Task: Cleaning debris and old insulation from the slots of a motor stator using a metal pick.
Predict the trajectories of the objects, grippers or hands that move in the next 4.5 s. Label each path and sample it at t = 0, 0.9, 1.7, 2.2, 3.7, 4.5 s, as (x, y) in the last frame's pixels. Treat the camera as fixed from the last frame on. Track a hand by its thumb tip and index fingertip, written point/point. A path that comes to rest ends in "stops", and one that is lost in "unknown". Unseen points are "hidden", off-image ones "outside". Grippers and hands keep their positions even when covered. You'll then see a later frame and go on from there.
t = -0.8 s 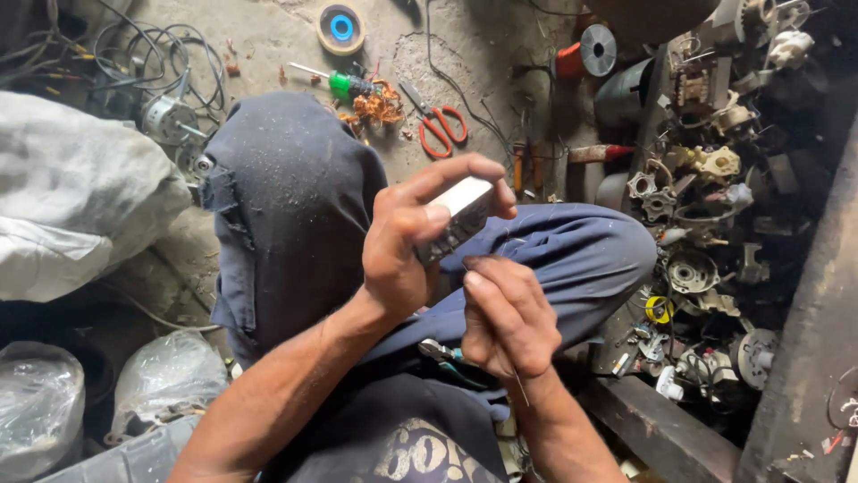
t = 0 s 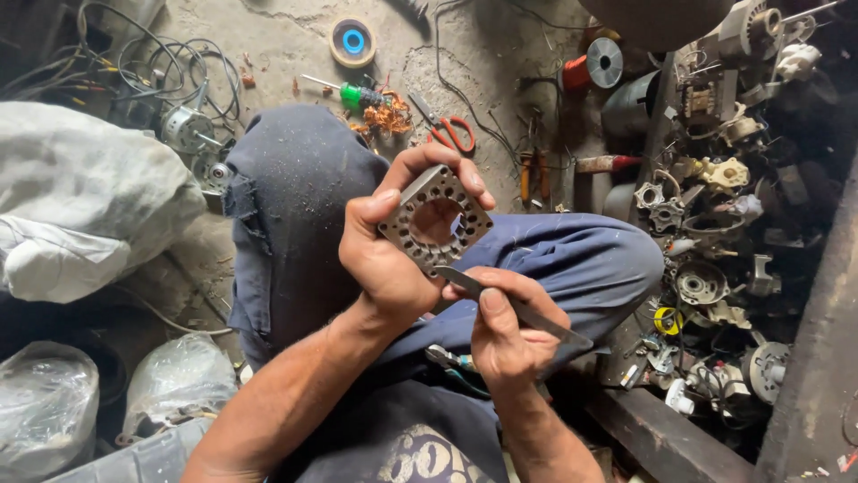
square metal motor stator: (436, 221) (430, 219) (423, 208) (426, 213) (514, 237) (508, 220)
flat metal pick blade: (515, 307) (506, 303) (480, 305) (553, 322) (620, 326) (619, 392)
left hand: (390, 201)/(445, 160) (384, 227)/(432, 159) (375, 198)/(415, 145) (373, 180)/(431, 150) (472, 194)/(536, 186) (476, 187)/(519, 176)
right hand: (490, 298)/(482, 279) (484, 282)/(493, 262) (449, 297)/(458, 285) (567, 320)/(519, 291) (575, 300)/(573, 276) (565, 354)/(542, 321)

